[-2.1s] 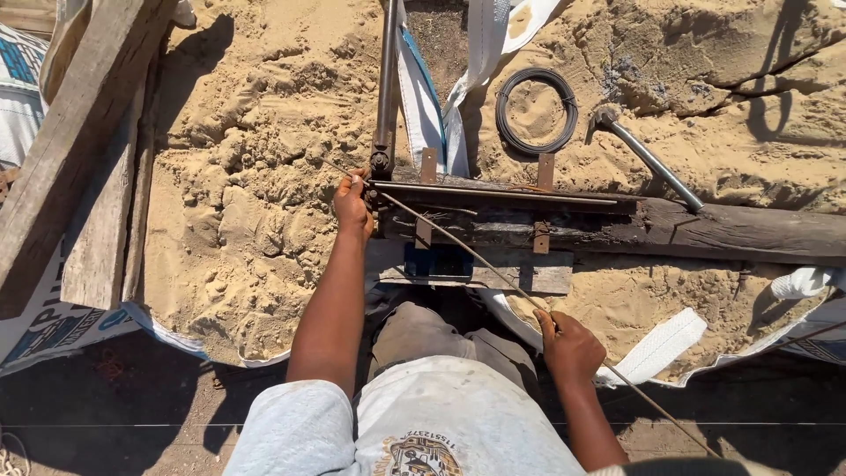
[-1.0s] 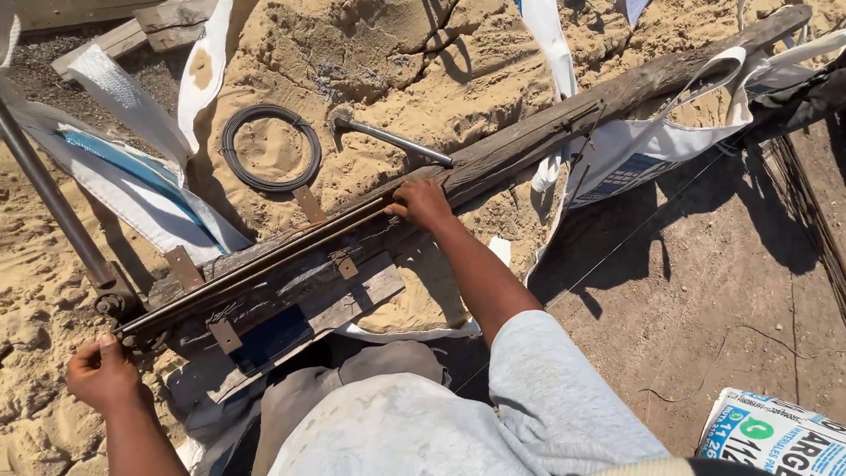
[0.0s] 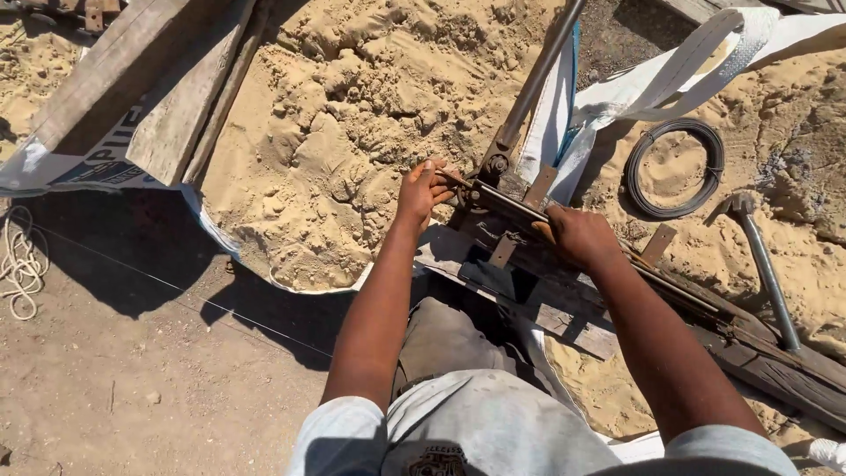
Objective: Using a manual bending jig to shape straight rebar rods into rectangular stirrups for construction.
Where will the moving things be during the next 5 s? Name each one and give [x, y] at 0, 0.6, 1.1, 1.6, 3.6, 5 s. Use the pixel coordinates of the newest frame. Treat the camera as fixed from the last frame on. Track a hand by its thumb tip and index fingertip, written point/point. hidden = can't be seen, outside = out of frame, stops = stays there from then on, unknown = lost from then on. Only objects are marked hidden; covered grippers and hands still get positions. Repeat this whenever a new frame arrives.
thin steel rebar rod: [628, 262] [629, 247] [637, 258] [642, 263] [582, 50] [390, 150]
metal bending jig lever: [539, 73] [539, 73] [542, 64] [376, 94] [464, 10] [464, 10]
left hand: [429, 160]/[443, 164] [440, 162]/[445, 167] [549, 117]/[531, 101] [331, 24]/[328, 43] [745, 353]/[736, 269] [444, 191]/[435, 183]
right hand: [539, 227]/[557, 224] [540, 229]/[555, 224] [536, 232]/[556, 233] [533, 231]/[553, 232] [678, 315]/[669, 259] [691, 313]/[681, 311]

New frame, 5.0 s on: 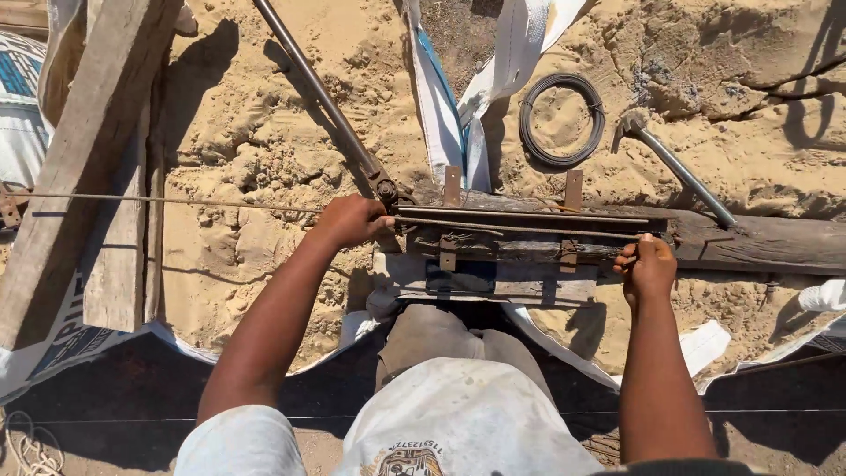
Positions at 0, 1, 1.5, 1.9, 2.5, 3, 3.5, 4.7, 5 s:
thin steel rebar rod: [330, 212] [404, 209] [419, 209] [421, 209] [397, 213] [360, 242] [398, 239] [393, 208] [390, 213]
metal bending jig lever: [311, 82] [311, 82] [311, 82] [311, 82] [311, 82] [263, 159] [263, 222] [387, 118] [387, 118]
left hand: [391, 226]/[381, 223] [369, 215]/[356, 213] [340, 220]/[332, 220] [347, 219]/[333, 230] [397, 151]/[395, 148] [239, 97]/[219, 97] [178, 197]/[174, 203] [518, 406]/[507, 380] [497, 389]/[490, 403]
right hand: [649, 236]/[641, 238] [633, 232]/[612, 240] [628, 234]/[608, 243] [633, 234]/[608, 243] [641, 237]/[617, 243] [658, 243]/[641, 254] [665, 235]/[650, 243] [585, 346]/[573, 334] [491, 431]/[489, 422]

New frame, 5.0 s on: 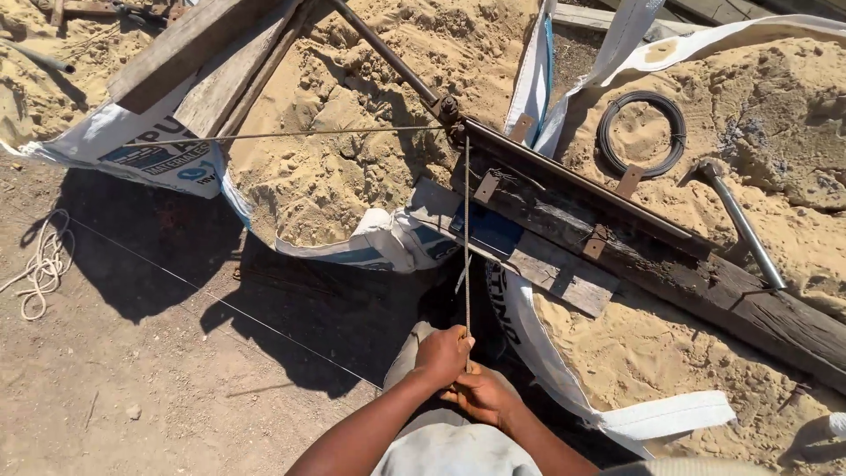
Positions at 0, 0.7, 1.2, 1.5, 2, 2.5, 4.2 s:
left hand: [470, 340]/[457, 350] [353, 308]/[353, 305] [363, 318]/[366, 310] [391, 324]/[377, 323] [377, 329]/[369, 331] [382, 331]/[371, 337] unknown
right hand: [446, 374]/[448, 366] [433, 242]/[431, 215] [436, 197]/[446, 191] [445, 201]/[455, 195] [443, 200]/[454, 194] [448, 209]/[456, 201] [454, 215]/[468, 204]

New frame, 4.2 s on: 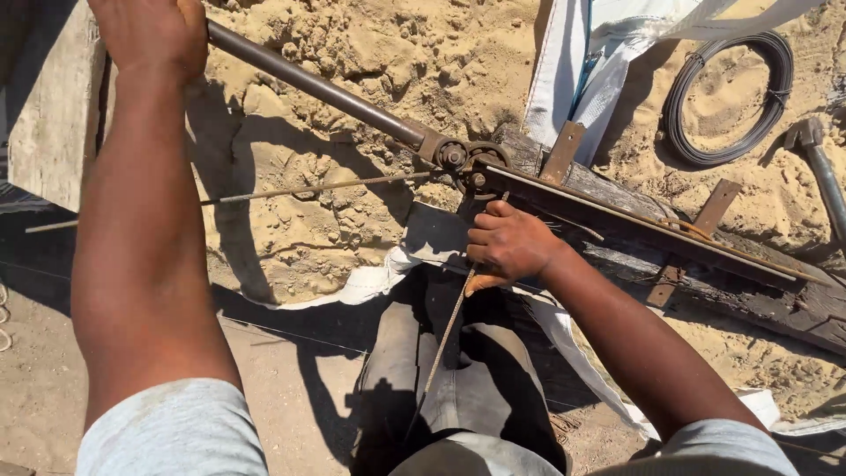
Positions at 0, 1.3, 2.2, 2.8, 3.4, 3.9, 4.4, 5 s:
thin steel rebar rod: [456, 172] [437, 289] [302, 236] [516, 327] [604, 264] [582, 247] [592, 264] [583, 266]
metal bending jig lever: hidden outside outside outside outside outside outside [534, 15]
right hand: [471, 295]/[483, 260] [456, 291]/[481, 260] [379, 254]/[409, 242] [650, 369]/[677, 372] [711, 305]/[737, 313] [708, 285]/[736, 300] [702, 286]/[733, 310] [587, 291]/[601, 297]

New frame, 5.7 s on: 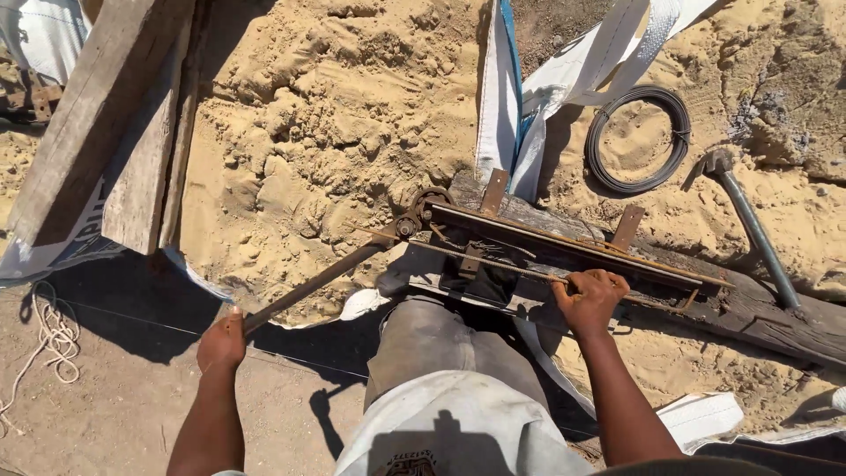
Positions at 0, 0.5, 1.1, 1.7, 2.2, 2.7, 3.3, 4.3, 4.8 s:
thin steel rebar rod: [549, 262] [550, 248] [552, 244] [566, 258] [537, 280] [524, 269] [546, 256] [530, 246] [528, 251]
metal bending jig lever: [304, 288] [415, 335] [430, 330] [282, 201] [486, 43] stops
left hand: [241, 302]/[243, 324] [396, 408]/[413, 417] [435, 415]/[431, 415] [288, 208]/[279, 193] [302, 206]/[366, 181] [381, 219]/[387, 222] [398, 190]/[400, 200] [387, 200]/[374, 190] [385, 202]/[374, 191]
right hand: [559, 281]/[568, 284] [554, 259]/[566, 257] [554, 258]/[566, 256] [577, 285]/[583, 282] [591, 311]/[598, 306] [600, 288]/[610, 275] [677, 285]/[684, 281] [678, 286]/[681, 278] [680, 285]/[663, 280]

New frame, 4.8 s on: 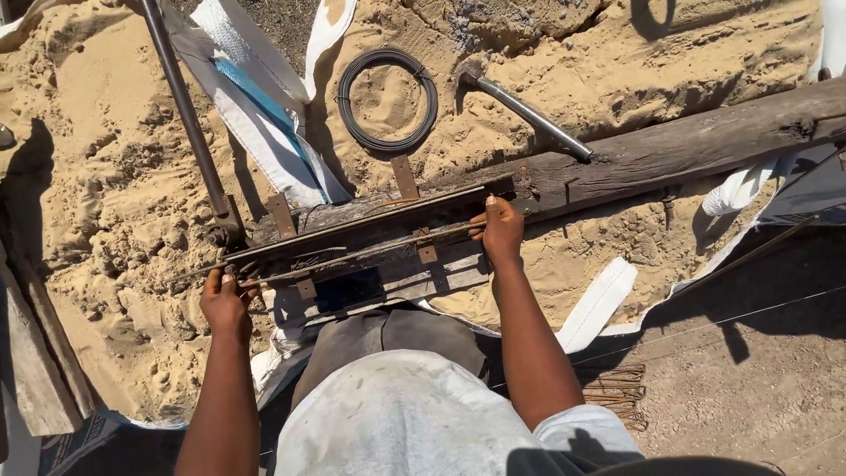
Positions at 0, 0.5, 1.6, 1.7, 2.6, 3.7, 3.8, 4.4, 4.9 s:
thin steel rebar rod: [360, 247] [377, 247] [365, 241] [368, 243] [450, 237] [423, 215] [428, 213] [397, 221] [320, 238]
metal bending jig lever: [185, 108] [185, 108] [193, 122] [175, 135] hidden [118, 415] [96, 403] [141, 239] [141, 239]
left hand: [222, 278]/[213, 274] [240, 286]/[237, 271] [217, 186]/[212, 174] [204, 188]/[197, 177] unknown
right hand: [492, 199]/[481, 203] [506, 192]/[498, 195] [486, 199]/[477, 205] [488, 198]/[478, 205] [535, 205]/[533, 199] [526, 179]/[523, 183] [526, 181]/[520, 186] [537, 184]/[530, 189] [492, 242]/[476, 252]

